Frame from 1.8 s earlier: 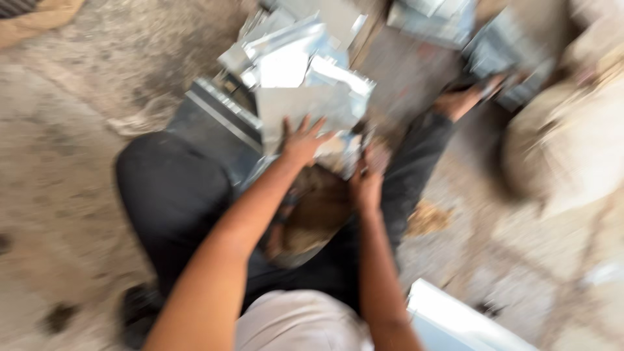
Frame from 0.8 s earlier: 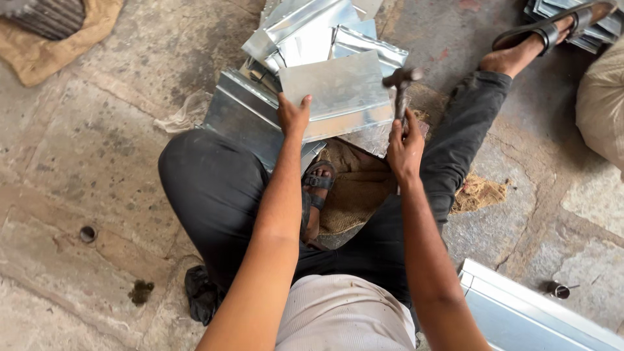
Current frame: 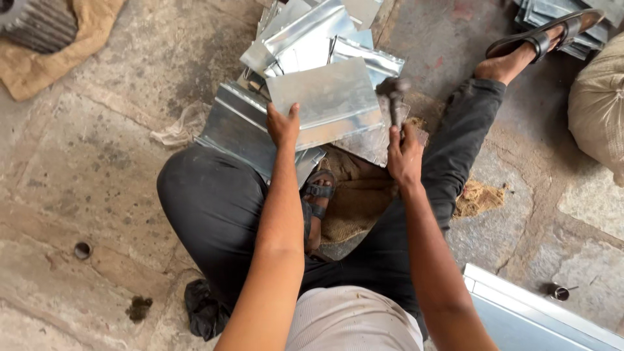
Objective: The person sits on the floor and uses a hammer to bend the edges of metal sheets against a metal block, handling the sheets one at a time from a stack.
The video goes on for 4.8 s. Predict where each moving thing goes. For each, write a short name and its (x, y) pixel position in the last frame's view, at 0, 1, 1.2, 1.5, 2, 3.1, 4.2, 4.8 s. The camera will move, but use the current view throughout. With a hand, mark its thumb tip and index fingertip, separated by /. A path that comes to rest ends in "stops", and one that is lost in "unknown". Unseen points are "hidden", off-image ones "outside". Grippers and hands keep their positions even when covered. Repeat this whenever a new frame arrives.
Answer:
hammer: (395, 107) (386, 138) (390, 124) (407, 128) (386, 118) (393, 118) (370, 153) (377, 163)
galvanized metal sheet: (325, 102) (333, 85) (342, 84) (343, 86) (351, 82) (312, 94) hidden hidden
left hand: (298, 106)/(278, 107) (307, 108)/(299, 100) (314, 111)/(305, 102) (316, 109)/(303, 105) (322, 103)/(304, 101) (272, 107)/(268, 94) outside/(427, 1) (268, 104)/(264, 93)
right hand: (392, 128)/(396, 130) (383, 151)/(380, 158) (385, 147)/(378, 151) (386, 152)/(383, 151) (376, 145)/(372, 150) (394, 131)/(391, 141) (370, 161)/(370, 174) (386, 162)/(389, 162)

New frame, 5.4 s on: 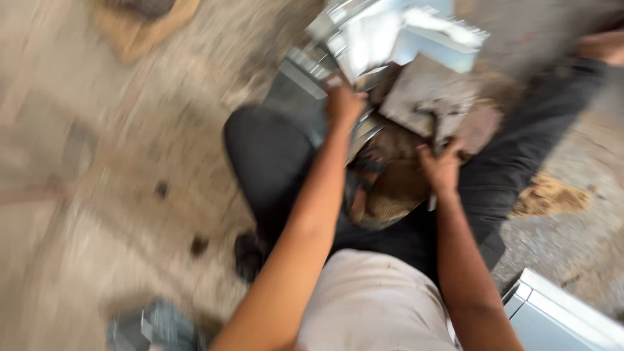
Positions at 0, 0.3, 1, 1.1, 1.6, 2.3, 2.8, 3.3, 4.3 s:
hammer: (434, 132) (445, 127) (451, 145) (463, 141) (496, 135) (459, 139) (460, 141) (447, 143) (435, 133)
galvanized metal sheet: (297, 96) (314, 89) (388, 56) (404, 65) (388, 122) (422, 70) (439, 81) (441, 70) (429, 51)
left hand: (366, 95)/(347, 72) (363, 109)/(356, 86) (328, 44)/(326, 30) (333, 50)/(331, 40) (357, 67)/(359, 65) (402, 80)/(390, 56) (389, 76)/(382, 85) (403, 55)/(382, 57) (395, 47)/(372, 53)
right hand: (426, 145)/(457, 136) (435, 148)/(457, 137) (443, 155)/(448, 159) (448, 155)/(454, 158) (463, 152)/(478, 153) (440, 161)/(458, 158) (447, 160)/(453, 157) (433, 158)/(434, 165) (431, 144)/(425, 159)

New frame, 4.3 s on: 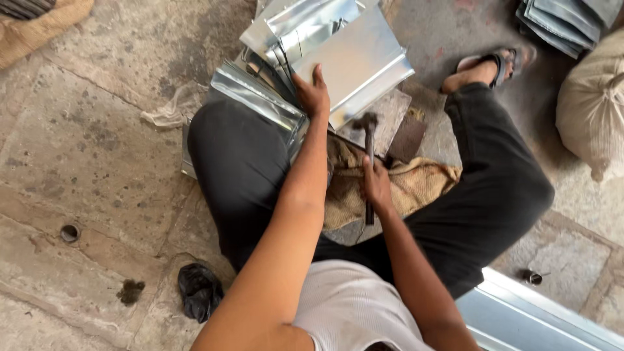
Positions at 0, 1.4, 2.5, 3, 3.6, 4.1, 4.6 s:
hammer: (370, 144) (360, 138) (502, 199) (570, 207) (564, 202) (490, 133) (403, 114)
galvanized metal sheet: (353, 66) (350, 55) (348, 71) (345, 78) (348, 80) (343, 86) (344, 86)
left hand: (321, 63)/(299, 68) (310, 60)/(300, 67) (307, 68)/(297, 75) (303, 74)/(290, 80) (305, 73)/(286, 76) (301, 79)/(292, 86) (301, 74)/(282, 76)
right hand: (368, 155)/(364, 169) (372, 161)/(375, 172) (412, 154)/(404, 151) (529, 187)/(505, 168) (559, 201)/(530, 176) (468, 163)/(453, 165) (405, 152)/(398, 163)

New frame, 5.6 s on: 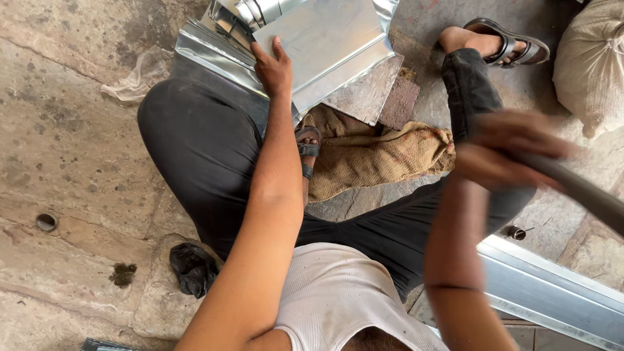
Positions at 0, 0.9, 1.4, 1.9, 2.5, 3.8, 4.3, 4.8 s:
hammer: (570, 183) (421, 85) (406, 90) (424, 96) (407, 83) (505, 92) (437, 88) (409, 91)
galvanized metal sheet: (324, 51) (324, 52) (321, 56) (332, 60) (330, 47) (337, 60) (337, 51) (339, 50)
left hand: (276, 39)/(260, 42) (275, 37)/(258, 41) (288, 42)/(259, 48) (290, 46)/(263, 52) (294, 38)/(266, 43) (297, 44)/(270, 49) (296, 37)/(270, 42) (297, 37)/(270, 41)
right hand: (487, 129)/(467, 121) (424, 123)/(411, 137) (413, 115)/(405, 128) (410, 126)/(401, 135) (406, 123)/(398, 140) (459, 145)/(439, 149) (428, 137)/(411, 147) (407, 137)/(397, 147)

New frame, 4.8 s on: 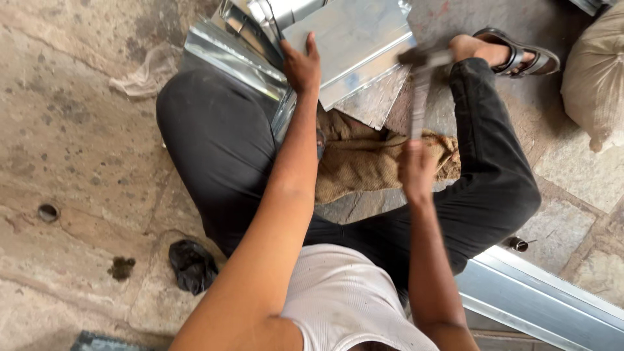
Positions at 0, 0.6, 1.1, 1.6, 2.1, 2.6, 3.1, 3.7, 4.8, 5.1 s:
hammer: (421, 93) (440, 93) (390, 110) (435, 128) (521, 200) (525, 191) (501, 145) (442, 116) (388, 106) (530, 120)
galvanized metal sheet: (351, 47) (355, 49) (357, 53) (362, 56) (365, 53) (365, 46) (363, 50) (367, 44) (355, 47) (342, 58)
left hand: (310, 31)/(282, 33) (314, 35)/(289, 37) (313, 37)/(288, 37) (313, 33)/(292, 34) (315, 34)/(298, 40) (315, 27)/(296, 29) (312, 30)/(295, 34) (314, 27)/(296, 30) (306, 28)/(284, 26) (293, 33)/(277, 37)
right hand: (416, 138)/(405, 148) (431, 142)/(410, 146) (393, 149)/(392, 163) (410, 159)/(398, 158) (455, 180)/(427, 173) (480, 196)/(455, 179) (462, 182)/(434, 182) (403, 169)/(390, 171) (391, 147)/(386, 161) (455, 157)/(431, 153)

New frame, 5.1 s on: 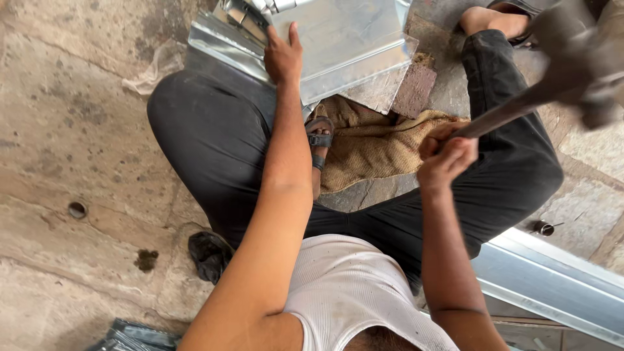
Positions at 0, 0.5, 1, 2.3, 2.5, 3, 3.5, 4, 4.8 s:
hammer: (536, 93) (509, 73) (436, 85) (461, 78) (435, 76) (455, 94) (386, 97) (369, 102) (515, 111)
galvanized metal sheet: (343, 47) (345, 46) (344, 41) (380, 51) (376, 51) (348, 19) (354, 24) (352, 32) (352, 31)
left hand: (292, 25)/(276, 31) (295, 25)/(271, 25) (296, 24)/(272, 24) (352, 34)/(333, 25) (341, 27)/(331, 25) (328, 12)/(298, 19) (325, 13)/(299, 16) (318, 18)/(290, 17) (325, 23)/(298, 22)
right hand: (459, 138)/(434, 135) (455, 127)/(438, 130) (428, 124)/(418, 140) (434, 122)/(420, 133) (421, 123)/(408, 134) (423, 140)/(411, 148) (386, 127)/(385, 130) (368, 129)/(371, 134) (464, 154)/(448, 140)

